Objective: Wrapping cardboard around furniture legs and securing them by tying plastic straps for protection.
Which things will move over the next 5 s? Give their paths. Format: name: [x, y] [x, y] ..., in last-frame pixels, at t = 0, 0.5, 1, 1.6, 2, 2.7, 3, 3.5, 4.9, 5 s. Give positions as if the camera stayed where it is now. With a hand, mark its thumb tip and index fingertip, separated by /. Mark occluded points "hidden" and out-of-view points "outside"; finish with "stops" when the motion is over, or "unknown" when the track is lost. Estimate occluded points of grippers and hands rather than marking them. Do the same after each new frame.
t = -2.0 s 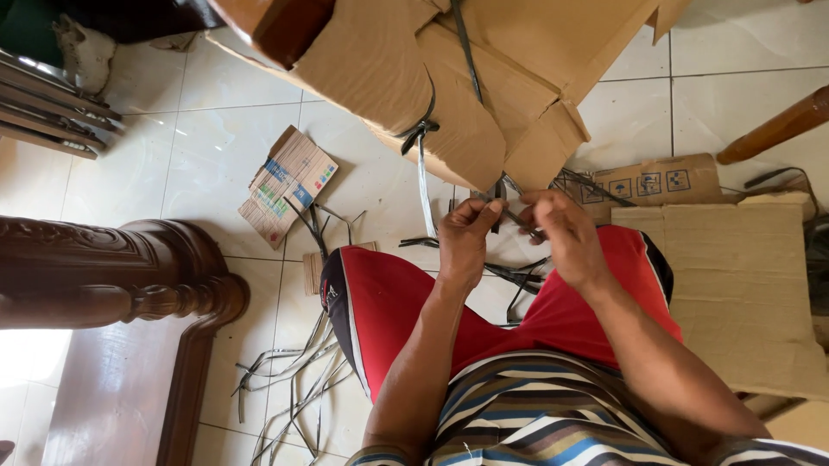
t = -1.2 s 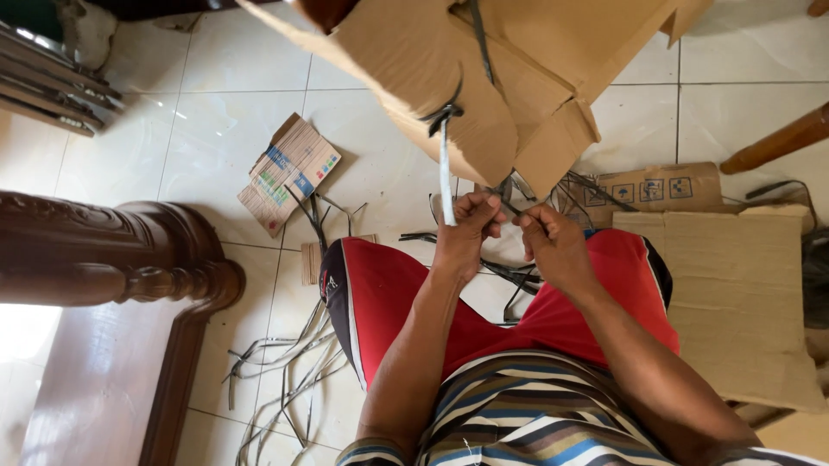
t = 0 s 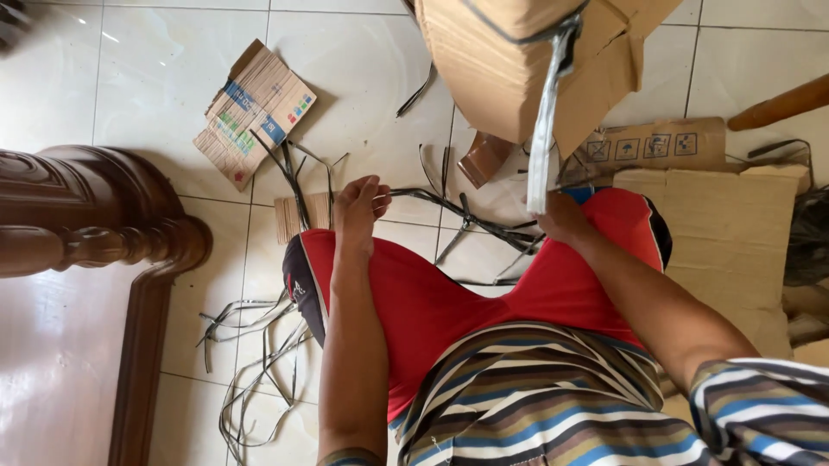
left hand: [375, 179]/[377, 179] [354, 181]/[359, 178] [262, 232]/[264, 226] [310, 249]/[299, 274] [310, 226]/[284, 278] [299, 218]/[278, 282] [296, 217]/[285, 282] [294, 217]/[293, 282] [312, 240]/[301, 237] [363, 253]/[351, 254]
right hand: [529, 211]/[529, 200] [536, 229]/[530, 215] [529, 206]/[523, 189] [544, 233]/[577, 198] [511, 227]/[552, 198] [513, 205]/[551, 184] [528, 208]/[562, 185] [537, 205]/[566, 188] [566, 225]/[559, 218] [536, 223]/[535, 213]

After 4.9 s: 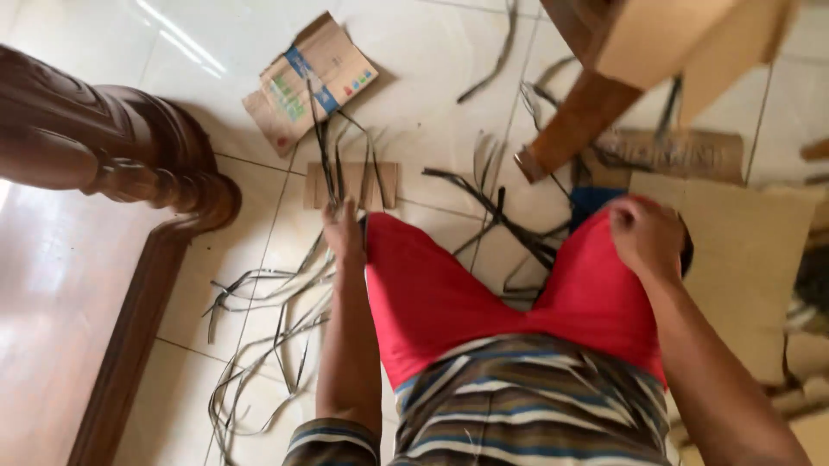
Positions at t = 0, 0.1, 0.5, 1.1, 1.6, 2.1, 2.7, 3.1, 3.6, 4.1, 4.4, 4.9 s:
short dark plastic strap: hidden hidden [522, 239] [532, 212] [569, 187] [620, 188] [726, 164] [701, 51] [687, 7] outside [700, 5] outside
left hand: [349, 199]/[334, 199] [400, 220]/[387, 221] [441, 247]/[427, 232] [520, 216]/[519, 205] [573, 193]/[573, 196] [617, 167]/[607, 195] [638, 142]/[629, 122] [665, 99]/[600, 42] [687, 31]/outside [629, 70]/[558, 50] [639, 78]/[596, 55] [629, 92]/[579, 59]
right hand: [621, 214]/[613, 208] [586, 212]/[585, 203] [537, 255]/[520, 238] [531, 217]/[533, 217] [561, 212]/[568, 171] [628, 204]/[632, 195] [733, 177]/[733, 154] [661, 89]/outside [654, 111]/[686, 17] [723, 11]/outside [719, 36]/outside outside

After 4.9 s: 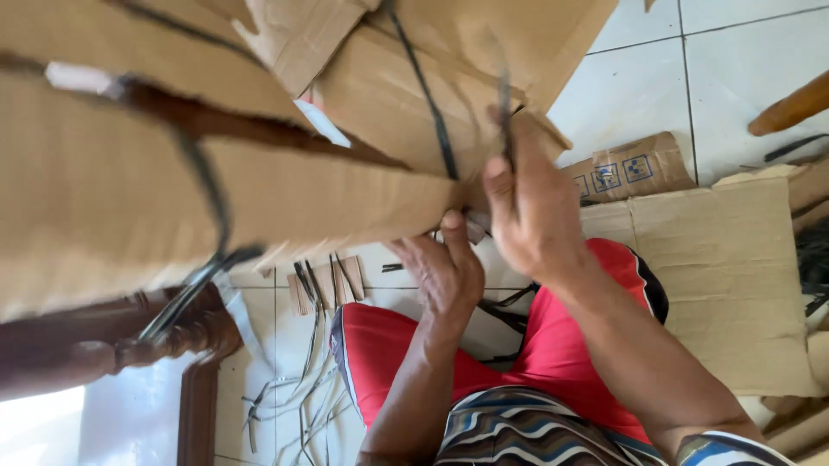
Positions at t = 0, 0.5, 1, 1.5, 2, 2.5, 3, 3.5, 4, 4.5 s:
short dark plastic strap: [506, 129] [427, 144] [367, 154] [383, 166] [377, 215] [419, 214] [422, 224] [466, 246] [473, 285] [469, 306]
left hand: [459, 209]/[408, 191] [440, 230]/[383, 209] [355, 172]/[376, 153] [368, 154]/[384, 162] [372, 238]/[388, 240] [437, 227]/[443, 233] [432, 244]/[436, 238] [458, 272]/[467, 256] [476, 315]/[468, 314] [448, 303]/[465, 285]
right hand: [502, 155]/[490, 105] [460, 142]/[438, 115] [454, 118]/[443, 127] [460, 123]/[448, 114] [458, 223]/[452, 201] [458, 249]/[452, 241] [450, 275]/[444, 281] [477, 328]/[472, 325] [466, 293]/[468, 278] [487, 342]/[484, 345]

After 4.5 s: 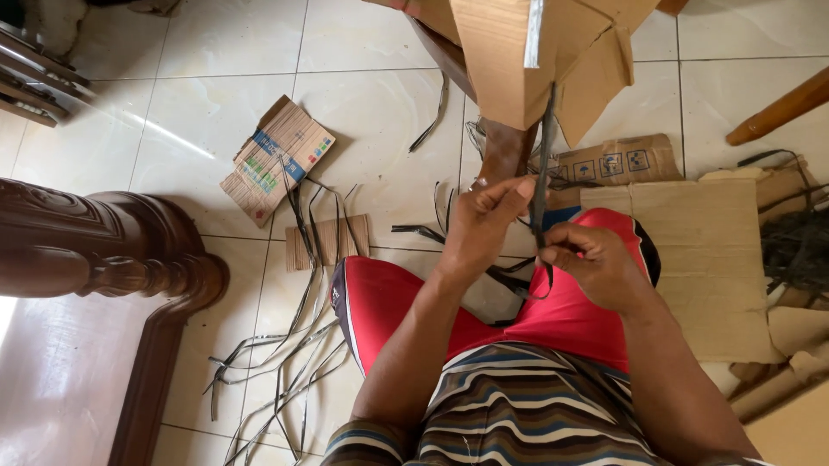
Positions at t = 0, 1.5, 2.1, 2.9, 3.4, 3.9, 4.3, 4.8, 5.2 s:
short dark plastic strap: [539, 201] [552, 190] [552, 191] [553, 191] [548, 187] [540, 191] [536, 193] [453, 215] [376, 199]
left hand: [536, 178]/[546, 172] [543, 190]/[547, 187] [542, 183]/[550, 182] [541, 196]/[547, 189] [537, 199]/[537, 199] [530, 195]/[534, 191] [528, 195]/[534, 192] [401, 167]/[398, 165] [307, 162]/[299, 160]
right hand: [541, 250]/[537, 252] [561, 184]/[558, 182] [556, 203]/[569, 175] [564, 201]/[579, 163] [555, 196]/[571, 168] [565, 184]/[567, 162] [544, 187]/[540, 188] [548, 216]/[542, 216] [541, 260]/[540, 253]

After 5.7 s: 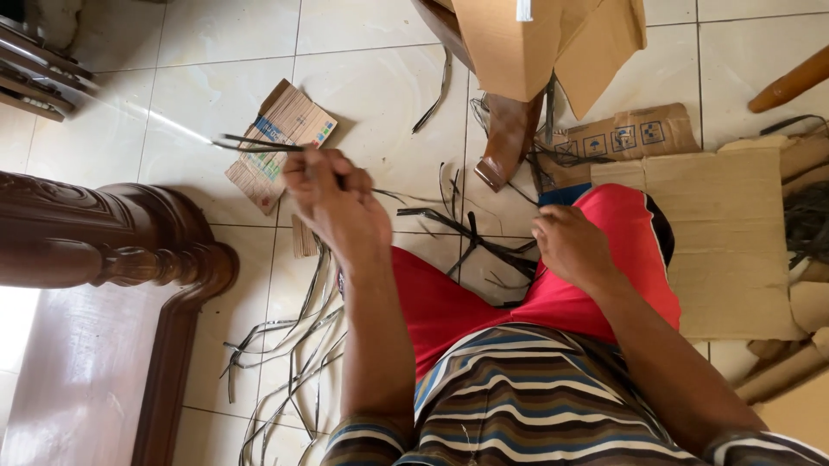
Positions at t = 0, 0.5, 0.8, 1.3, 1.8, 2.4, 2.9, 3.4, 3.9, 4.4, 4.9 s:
short dark plastic strap: [363, 189] [457, 193] [505, 182] [550, 199] [582, 151] outside [644, 45] [616, 75] [451, 33] [480, 61] [519, 77]
left hand: [305, 152]/[306, 156] [386, 147]/[389, 144] [494, 175]/[483, 148] [553, 208]/[552, 158] [558, 152]/[556, 164] [530, 106]/[473, 47] [514, 109]/[475, 51] [513, 109]/[481, 59] [454, 79]/[396, 40] [481, 84]/[494, 107] [516, 84]/[533, 111]
right hand: [540, 233]/[534, 221] [501, 208]/[494, 214] [522, 194]/[517, 207] [574, 201]/[565, 222] [612, 149]/[609, 142] outside outside outside outside/[572, 5] [600, 20]/[601, 32] [532, 68]/[557, 55]

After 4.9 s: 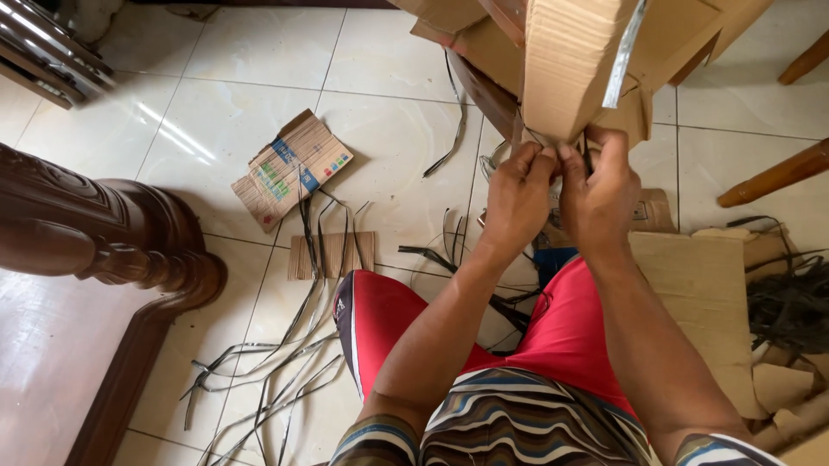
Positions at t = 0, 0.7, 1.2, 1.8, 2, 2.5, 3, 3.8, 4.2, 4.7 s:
short dark plastic strap: [551, 146] [545, 146] [540, 145] [549, 160] [547, 163] [545, 158] [541, 160] [562, 156] stops
left hand: [547, 152]/[558, 176] [560, 165]/[571, 188] [555, 167]/[569, 175] [537, 155]/[542, 174] [534, 159]/[540, 176] [531, 160]/[541, 166] [530, 166]/[536, 159] [567, 171]/[572, 171] [522, 162]/[535, 159] [530, 148]/[541, 156]
right hand: [565, 141]/[585, 134] [561, 219]/[552, 228] [546, 155]/[544, 164] [555, 196]/[547, 201] [553, 188]/[544, 195] [569, 171]/[550, 160] [564, 172]/[553, 157] [600, 153]/[590, 162] [609, 131]/[601, 143] [600, 145]/[582, 163]

